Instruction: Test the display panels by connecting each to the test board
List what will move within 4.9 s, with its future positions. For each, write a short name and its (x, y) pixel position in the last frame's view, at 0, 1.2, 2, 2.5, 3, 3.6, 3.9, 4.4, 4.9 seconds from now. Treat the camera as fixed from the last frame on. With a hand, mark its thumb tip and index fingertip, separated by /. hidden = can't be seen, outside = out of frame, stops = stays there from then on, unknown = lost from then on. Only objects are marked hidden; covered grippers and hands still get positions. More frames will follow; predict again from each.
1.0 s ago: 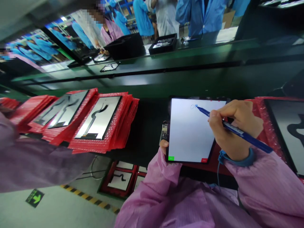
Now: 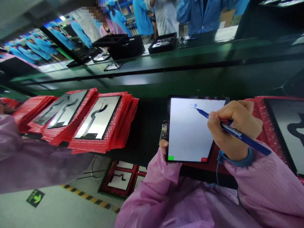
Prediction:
blue marker pen: (233, 131) (237, 130) (242, 133) (234, 129) (231, 130) (232, 125) (238, 132) (234, 136) outside
display panel: (194, 130) (193, 130) (192, 130) (191, 129) (195, 131) (201, 134) (203, 136) (206, 139) (206, 138)
left hand: (169, 135)/(183, 125) (169, 135)/(180, 125) (169, 134)/(180, 125) (177, 131)/(185, 130) unknown
right hand: (213, 112)/(220, 126) (216, 110)/(224, 125) (219, 110)/(224, 120) (236, 133)/(227, 131) (233, 136)/(227, 133) (228, 127)/(224, 124) (216, 127)/(224, 126) (216, 132)/(221, 130) (287, 125)/(266, 124)

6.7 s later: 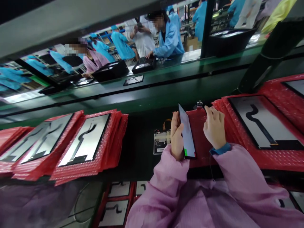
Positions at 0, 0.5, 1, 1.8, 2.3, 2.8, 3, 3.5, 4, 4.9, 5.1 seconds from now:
display panel: (187, 132) (191, 135) (193, 134) (208, 129) (196, 131) (194, 133) stops
red bubble wrap sleeve: (199, 138) (199, 138) (199, 138) (199, 138) (199, 138) (199, 138) (199, 138) (199, 138) (199, 138) (195, 133) (197, 133)
left hand: (180, 123)/(176, 111) (181, 130)/(179, 121) (171, 151)/(171, 144) (181, 158)/(181, 144) (177, 156)/(178, 143) (171, 128)/(173, 126) (173, 128)/(175, 131) (176, 132)/(177, 135) (176, 132)/(176, 135) (195, 157)/(196, 144) (195, 157)/(195, 145)
right hand: (207, 118)/(204, 106) (194, 114)/(183, 115) (194, 115)/(184, 113) (209, 126)/(208, 112) (206, 130)/(206, 119) (181, 130)/(180, 131) (181, 131)/(180, 133) (180, 134)/(181, 135) (179, 134)/(181, 135) (199, 118)/(197, 115) (204, 116)/(201, 113)

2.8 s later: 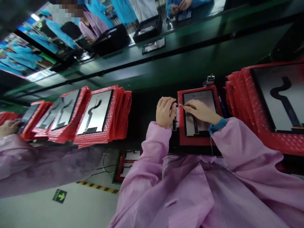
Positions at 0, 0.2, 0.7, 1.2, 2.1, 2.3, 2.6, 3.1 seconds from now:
red bubble wrap sleeve: (199, 141) (199, 141) (199, 141) (199, 141) (199, 116) (199, 116) (199, 116) (202, 113)
left hand: (173, 106)/(176, 105) (177, 106)/(178, 111) (180, 111)/(180, 115) (180, 111)/(180, 115) (197, 136)/(200, 124) (197, 137)/(199, 125) (196, 137)/(199, 126) (195, 138)/(200, 128)
right hand: (185, 109)/(184, 110) (185, 111)/(184, 112) (184, 113)/(185, 114) (183, 113)/(185, 115) (208, 97)/(206, 93) (214, 95)/(212, 91) (217, 93)/(212, 93) (215, 84)/(220, 83)

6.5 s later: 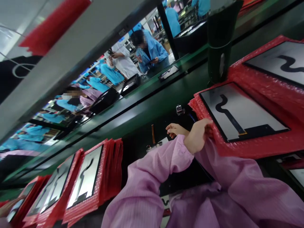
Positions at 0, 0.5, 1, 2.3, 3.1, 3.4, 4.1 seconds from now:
blue marker pen: (192, 118) (192, 118) (192, 118) (192, 118) hidden hidden (191, 160)
display panel on red bubble sleeve: (238, 112) (222, 117) (182, 145) (185, 145) stops
left hand: (216, 118)/(212, 124) (200, 125)/(198, 123) (170, 159)/(169, 152) (174, 162)/(174, 157) (174, 162)/(175, 157) (174, 162)/(176, 157) (183, 175)/(182, 168)

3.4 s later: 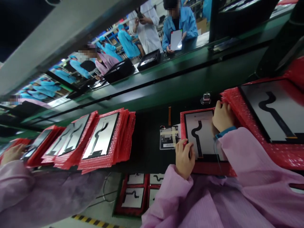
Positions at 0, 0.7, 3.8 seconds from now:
blue marker pen: hidden (220, 151) outside
blue pen cap: hidden (202, 157) (187, 164)
left hand: (190, 148)/(194, 144) (205, 162)/(202, 156) (188, 162)/(189, 158)
right hand: (217, 112)/(219, 101) (212, 150)/(212, 155) outside

